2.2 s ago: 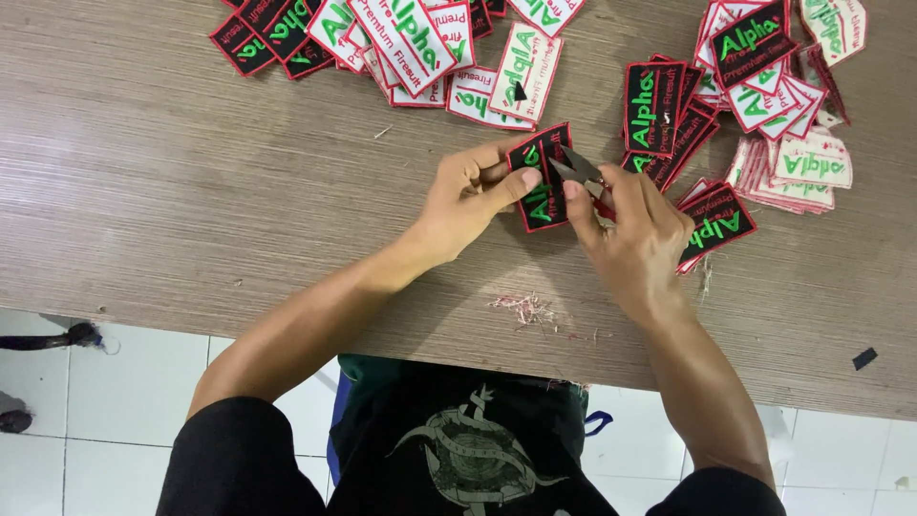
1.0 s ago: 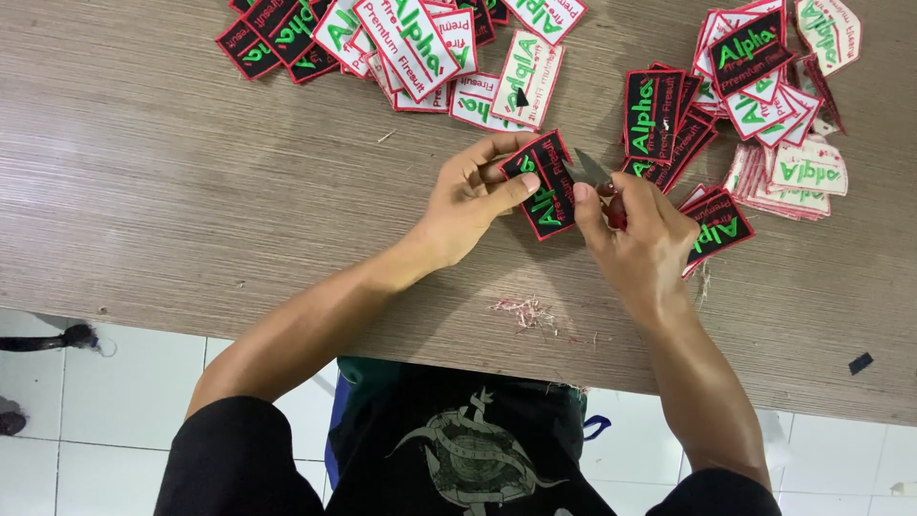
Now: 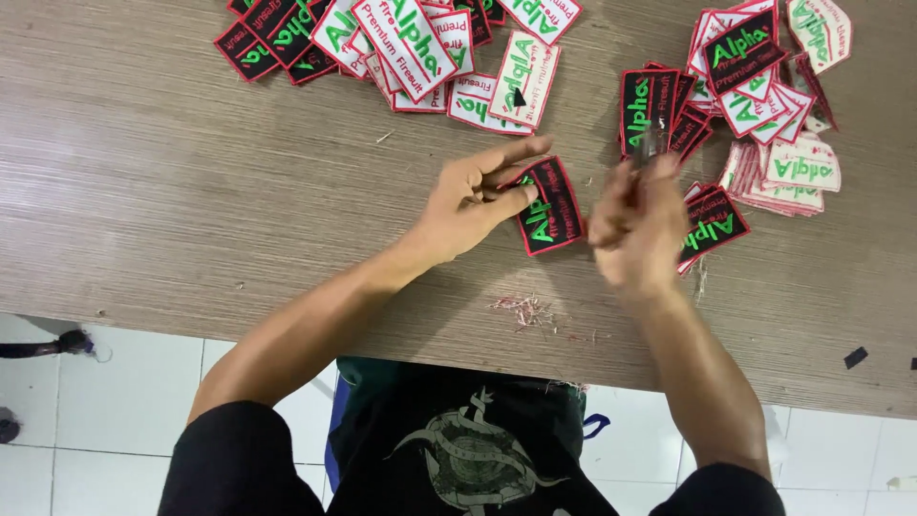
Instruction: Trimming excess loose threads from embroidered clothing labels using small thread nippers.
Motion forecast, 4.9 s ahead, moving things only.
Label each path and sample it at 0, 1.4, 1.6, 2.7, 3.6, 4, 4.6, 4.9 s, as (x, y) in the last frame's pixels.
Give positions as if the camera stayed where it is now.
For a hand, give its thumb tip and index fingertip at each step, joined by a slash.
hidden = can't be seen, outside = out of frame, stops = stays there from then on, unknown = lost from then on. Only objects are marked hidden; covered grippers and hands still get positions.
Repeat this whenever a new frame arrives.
black Alpha label with red border: (545, 206) (529, 193) (533, 202) (543, 181) (562, 192) (570, 190) (559, 202) (567, 195)
red-handled thread nippers: (645, 158) (598, 188) (596, 192) (586, 199) (618, 195) (624, 198) (612, 200) (624, 183)
left hand: (538, 188)/(547, 137) (539, 181)/(535, 139) (541, 189)/(544, 139) (525, 177)/(527, 142) (506, 145)/(520, 135) (547, 182)/(557, 162) (534, 184)/(539, 191) (536, 183)/(549, 195)
right hand: (669, 180)/(635, 187) (576, 186)/(598, 171) (574, 186)/(595, 176) (568, 193)/(590, 188) (561, 189)/(603, 200) (566, 190)/(606, 204) (558, 197)/(596, 205) (566, 186)/(600, 196)

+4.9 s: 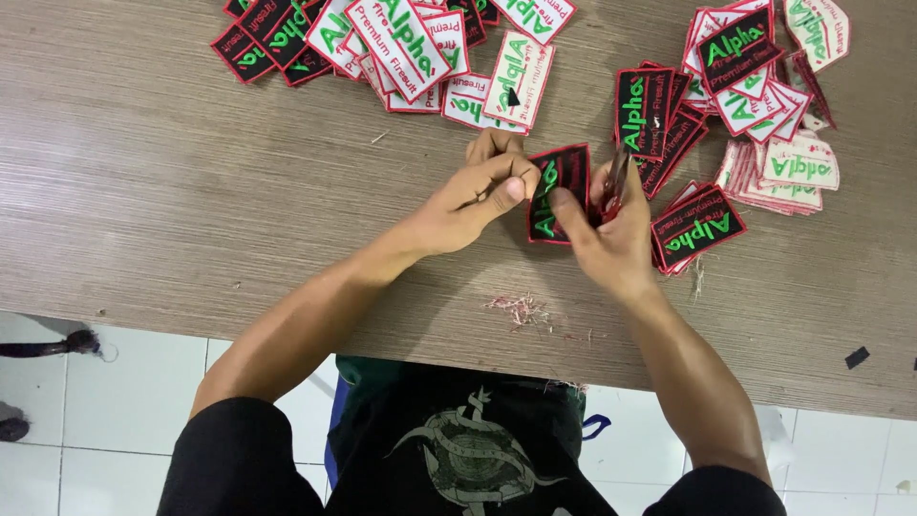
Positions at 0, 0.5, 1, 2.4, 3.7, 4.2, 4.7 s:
black Alpha label with red border: (559, 193) (563, 185) (563, 171) (541, 200) (512, 201) (517, 226) (517, 225)
red-handled thread nippers: (616, 181) (634, 166) (646, 175) (575, 198) (575, 168) (596, 205) (599, 204)
left hand: (526, 181)/(540, 193) (529, 177)/(536, 170) (502, 153)/(523, 142) (533, 191)/(538, 172) (522, 172)/(523, 185) (533, 190)/(522, 211) (532, 191)/(520, 216)
right hand: (559, 185)/(593, 194) (581, 171)/(600, 184) (581, 170)/(616, 190) (562, 190)/(582, 190) (591, 158)/(567, 189) (559, 191)/(564, 203) (566, 188)/(564, 211)

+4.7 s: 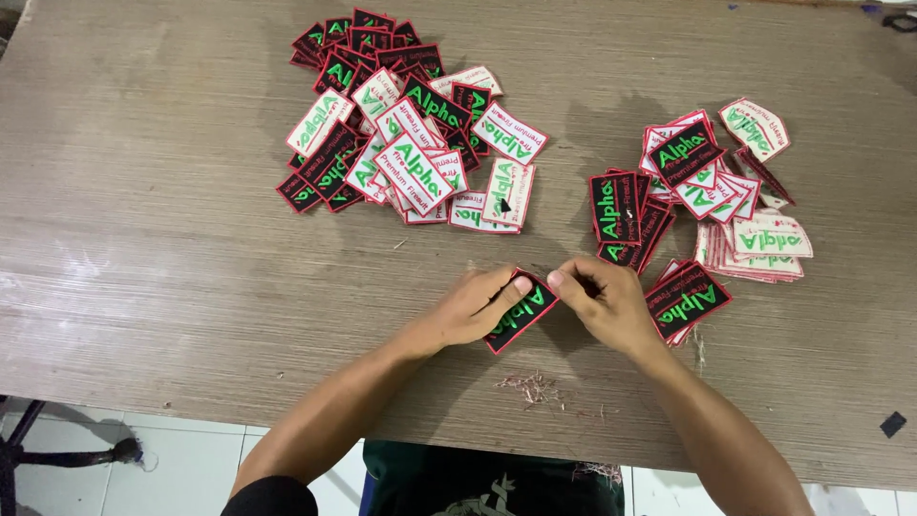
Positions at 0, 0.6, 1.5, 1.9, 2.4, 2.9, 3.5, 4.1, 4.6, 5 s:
black Alpha label with red border: (516, 308) (518, 313) (516, 299) (520, 270) (512, 256) (510, 258) (507, 265) stops
red-handled thread nippers: (585, 285) (584, 285) (569, 280) (562, 234) (568, 226) (551, 234) (546, 238) (545, 239) (547, 249) (548, 249)
left hand: (524, 278)/(519, 300) (528, 285)/(521, 302) (517, 265)/(511, 298) (520, 271)/(519, 280) (509, 236)/(511, 235) (510, 241)/(506, 231) stops
right hand: (554, 274)/(556, 293) (549, 274)/(553, 297) (542, 278)/(547, 287) (541, 229)/(549, 258) (545, 222)/(556, 254) (536, 237)/(556, 225) (530, 238)/(553, 226) (531, 240)/(554, 234) (533, 247)/(552, 243) (533, 245)/(552, 243)

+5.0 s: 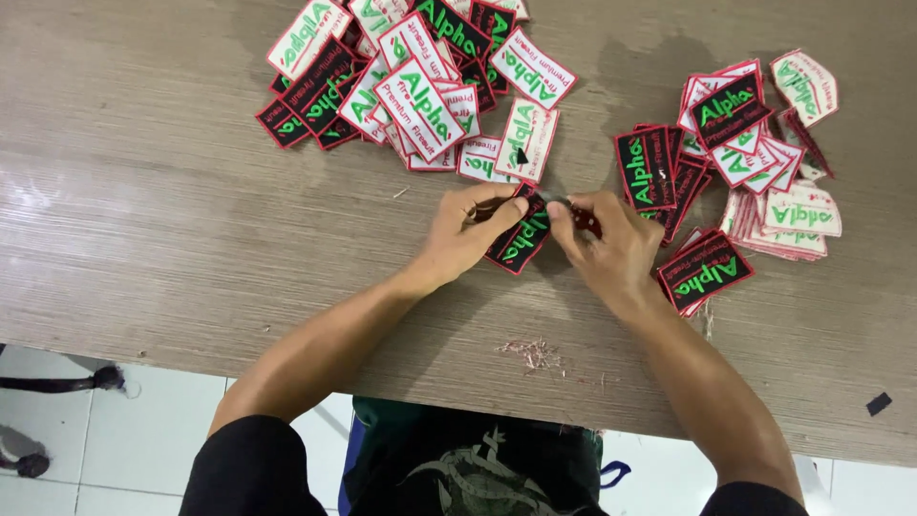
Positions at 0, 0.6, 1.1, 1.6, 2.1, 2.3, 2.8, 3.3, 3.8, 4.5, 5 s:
black Alpha label with red border: (521, 231) (522, 226) (528, 224) (533, 226) (529, 227) (529, 227) (539, 236) (521, 200) (513, 200) (512, 201) (516, 221)
red-handled thread nippers: (572, 211) (566, 210) (565, 209) (578, 224) (569, 212) (571, 214) (598, 213) (599, 185) (600, 194) (599, 194) (575, 212)
left hand: (525, 204)/(521, 194) (520, 204)/(521, 175) (524, 209)/(518, 165) (524, 207)/(523, 168) (525, 208)/(524, 162) (526, 211)/(518, 152) (535, 223)/(530, 165) (522, 228)/(536, 168) (526, 200)/(526, 184) (527, 200)/(528, 187) (533, 202)/(539, 185)
right hand: (555, 205)/(576, 205) (548, 216)/(581, 194) (548, 212)/(585, 204) (556, 232)/(589, 214) (548, 212)/(575, 202) (550, 214)/(577, 204) (569, 189)/(575, 196) (569, 187)/(564, 190) (585, 192)/(604, 173) (575, 195)/(605, 182) (553, 214)/(574, 197)

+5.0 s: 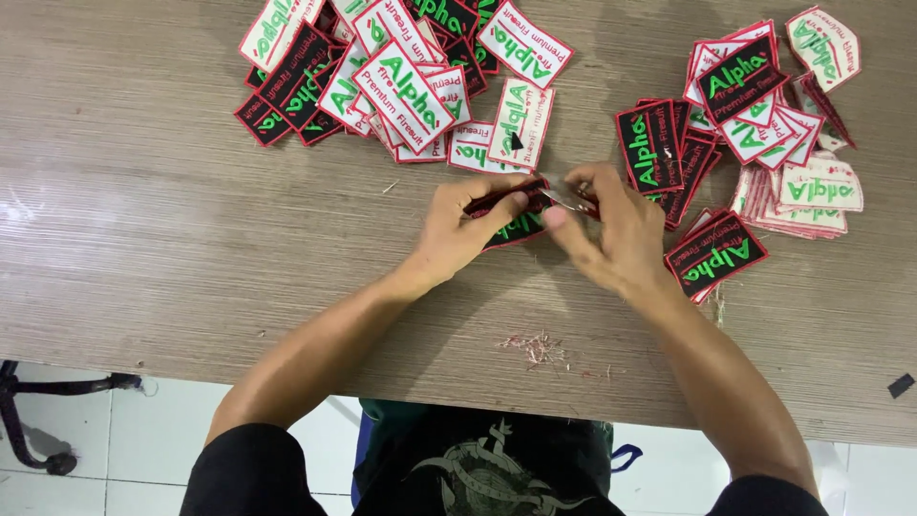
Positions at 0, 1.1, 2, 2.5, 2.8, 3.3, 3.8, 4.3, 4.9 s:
black Alpha label with red border: (510, 214) (509, 206) (507, 209) (510, 215) (510, 219) (513, 217) (522, 184) (490, 174) (488, 175)
red-handled thread nippers: (573, 201) (568, 193) (565, 200) (575, 200) (564, 205) (623, 180) (597, 170) (575, 192) (570, 191)
left hand: (527, 192)/(533, 173) (516, 183)/(520, 169) (511, 180)/(519, 174) (519, 189)/(523, 179) (523, 189)/(528, 181) (520, 195)/(527, 184) (504, 180)/(522, 164) (521, 185)/(513, 178) (521, 189)/(513, 178)
right hand: (550, 204)/(571, 184) (554, 190)/(576, 186) (551, 194)/(571, 198) (559, 195)/(572, 199) (536, 192)/(551, 182) (595, 176)/(585, 184) (552, 179)/(557, 186) (557, 193)/(580, 176) (553, 193)/(575, 188)

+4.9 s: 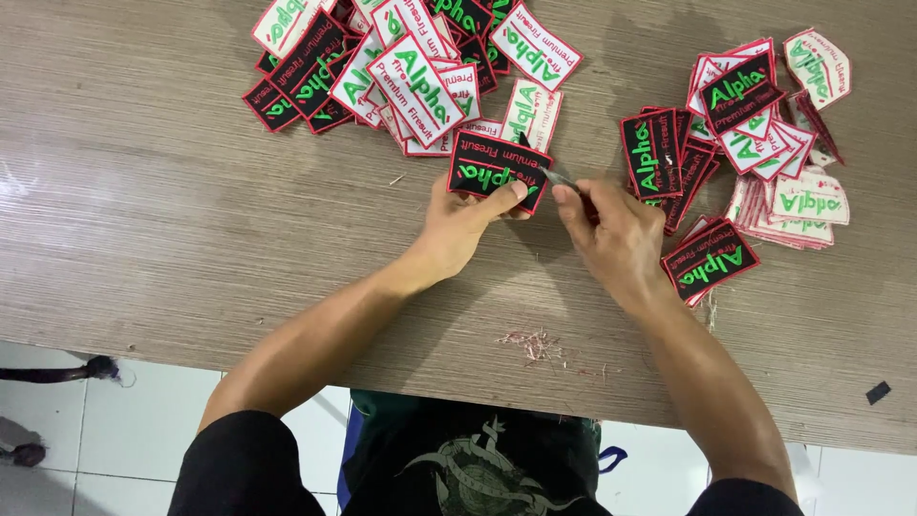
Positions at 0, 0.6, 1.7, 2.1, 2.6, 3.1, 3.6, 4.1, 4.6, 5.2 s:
black Alpha label with red border: (499, 172) (505, 173) (533, 173) (538, 200) (540, 205) (552, 173) (551, 157) (553, 156) (548, 152) (565, 163)
red-handled thread nippers: (576, 192) (578, 199) (582, 207) (578, 221) (622, 196) (633, 180) (574, 195) (574, 194) (565, 196) (569, 206)
left hand: (530, 187)/(522, 176) (532, 189)/(523, 179) (517, 187)/(518, 182) (528, 205)/(536, 200) (531, 205)/(540, 202) (532, 199)/(533, 184) (528, 192)/(524, 174) (532, 194)/(534, 176) (534, 190)/(538, 176) (520, 177)/(522, 160)
right hand: (559, 193)/(580, 190) (558, 200)/(583, 201) (557, 201)/(564, 197) (565, 196)/(555, 185) (580, 180)/(585, 159) (597, 173)/(608, 163) (557, 191)/(580, 184) (557, 190)/(581, 185) (549, 197)/(569, 196) (550, 202)/(581, 196)

